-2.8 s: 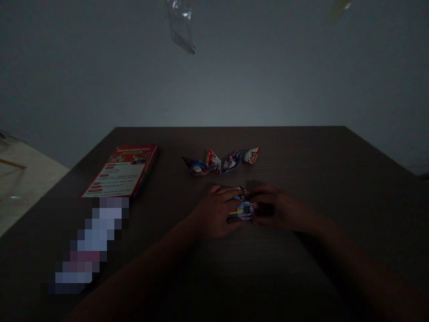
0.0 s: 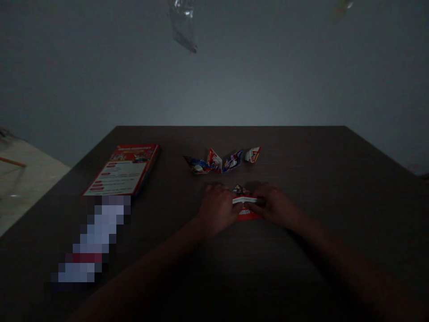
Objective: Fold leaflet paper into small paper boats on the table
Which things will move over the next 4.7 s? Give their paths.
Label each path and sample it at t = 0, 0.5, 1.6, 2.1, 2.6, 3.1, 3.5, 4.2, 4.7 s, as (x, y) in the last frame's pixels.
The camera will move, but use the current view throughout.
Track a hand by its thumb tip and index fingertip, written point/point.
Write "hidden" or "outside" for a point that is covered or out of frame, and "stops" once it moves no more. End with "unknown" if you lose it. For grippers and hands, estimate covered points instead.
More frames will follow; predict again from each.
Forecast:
left hand: (242, 204)/(236, 202) (241, 204)/(231, 201) (233, 204)/(221, 204) (227, 205)/(216, 206) (220, 205)/(210, 207) (216, 204)/(208, 205) (221, 194)/(219, 194) (244, 219)/(240, 204) (244, 218)/(243, 200)
right hand: (247, 204)/(251, 204) (247, 203)/(250, 202) (251, 204)/(253, 199) (260, 204)/(263, 200) (270, 202)/(269, 199) (269, 203)/(269, 199) (265, 197)/(263, 195) (264, 196)/(263, 198) (265, 192)/(267, 196)

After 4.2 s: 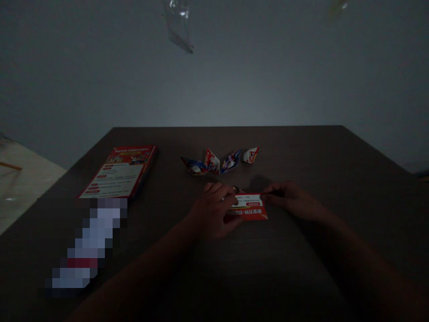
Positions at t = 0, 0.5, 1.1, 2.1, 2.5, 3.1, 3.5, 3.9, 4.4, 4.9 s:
partly folded red and blue leaflet: (244, 205) (245, 202) (244, 201) (239, 198) (241, 194) (251, 206) (251, 210) (245, 211) (242, 209) (241, 204)
left hand: (242, 220)/(238, 205) (242, 219)/(241, 201) (235, 210)/(237, 200) (236, 204)/(237, 201) (237, 208)/(233, 202) (236, 216)/(252, 197) (239, 223)/(253, 203) (239, 226)/(244, 208) (240, 225)/(240, 211) (240, 215)/(237, 215)
right hand: (262, 197)/(261, 199) (262, 193)/(264, 197) (263, 192)/(263, 196) (252, 199)/(251, 196) (261, 194)/(263, 189) (256, 191)/(253, 182) (251, 194)/(246, 187) (249, 209)/(241, 194) (248, 224)/(242, 211) (248, 216)/(244, 215)

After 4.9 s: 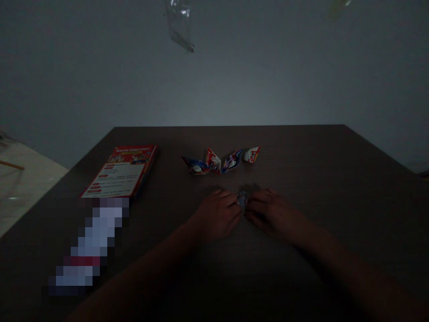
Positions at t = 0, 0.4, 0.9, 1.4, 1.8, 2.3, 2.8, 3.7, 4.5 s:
left hand: (242, 215)/(238, 214) (241, 214)/(237, 212) (244, 212)/(235, 210) (240, 211)/(228, 210) (234, 210)/(222, 211) (225, 210)/(216, 214) (220, 211)/(211, 213) (230, 212)/(229, 201) (228, 215)/(229, 216)
right hand: (249, 216)/(246, 215) (251, 213)/(248, 213) (248, 211)/(253, 212) (251, 210)/(255, 211) (255, 210)/(259, 210) (267, 210)/(270, 211) (274, 212)/(275, 211) (268, 212)/(266, 208) (271, 213)/(269, 220)

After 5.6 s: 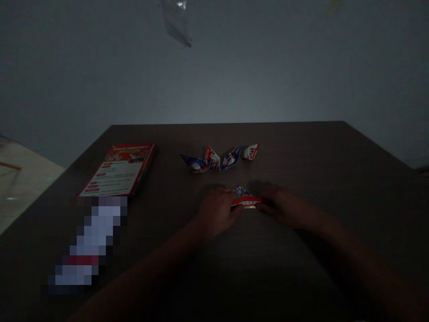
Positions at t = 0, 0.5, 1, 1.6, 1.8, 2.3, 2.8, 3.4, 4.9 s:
left hand: (242, 206)/(237, 205) (243, 206)/(237, 206) (242, 206)/(237, 206) (242, 206)/(238, 205) (242, 206)/(238, 205) (241, 206)/(238, 203) (242, 206)/(237, 204) (235, 204)/(230, 203) (223, 205)/(211, 209)
right hand: (259, 205)/(261, 208) (247, 205)/(257, 205) (247, 203)/(257, 205) (246, 205)/(258, 206) (248, 204)/(257, 206) (263, 204)/(267, 207) (255, 205)/(260, 207) (251, 205)/(258, 208) (247, 204)/(248, 199)

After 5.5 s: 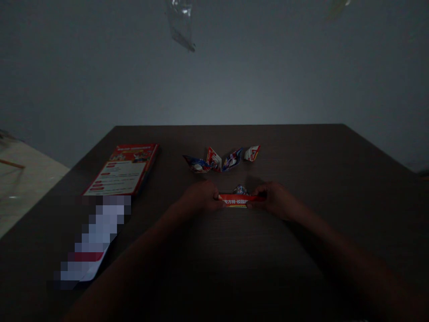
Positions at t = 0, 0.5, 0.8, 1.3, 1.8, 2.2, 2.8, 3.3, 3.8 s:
left hand: (223, 205)/(212, 208) (218, 205)/(209, 208) (215, 205)/(209, 209) (228, 204)/(225, 191) (230, 206)/(228, 196) (230, 205)/(226, 199) (228, 205)/(229, 198) (231, 211)/(237, 206) (230, 214)/(235, 213)
right hand: (250, 205)/(251, 202) (262, 205)/(263, 200) (270, 206)/(270, 200) (261, 202)/(259, 197) (260, 201)/(260, 200) (256, 204)/(253, 195) (259, 199)/(258, 198) (251, 212)/(241, 210) (246, 226)/(235, 217)

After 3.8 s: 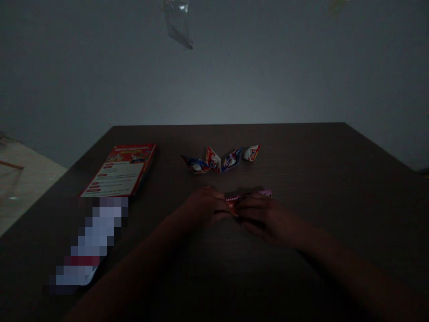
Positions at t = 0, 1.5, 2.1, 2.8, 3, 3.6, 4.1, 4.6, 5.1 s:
partly folded red and blue leaflet: (239, 202) (244, 198) (244, 201) (244, 199) (245, 199) (237, 199) (236, 203) (232, 202) (229, 200)
left hand: (230, 216)/(234, 215) (230, 211)/(228, 214) (222, 205)/(222, 205) (227, 205)/(224, 205) (226, 205)/(223, 206) (216, 195)/(218, 193) (227, 205)/(227, 202) (244, 226)/(244, 218) (245, 216)/(243, 216)

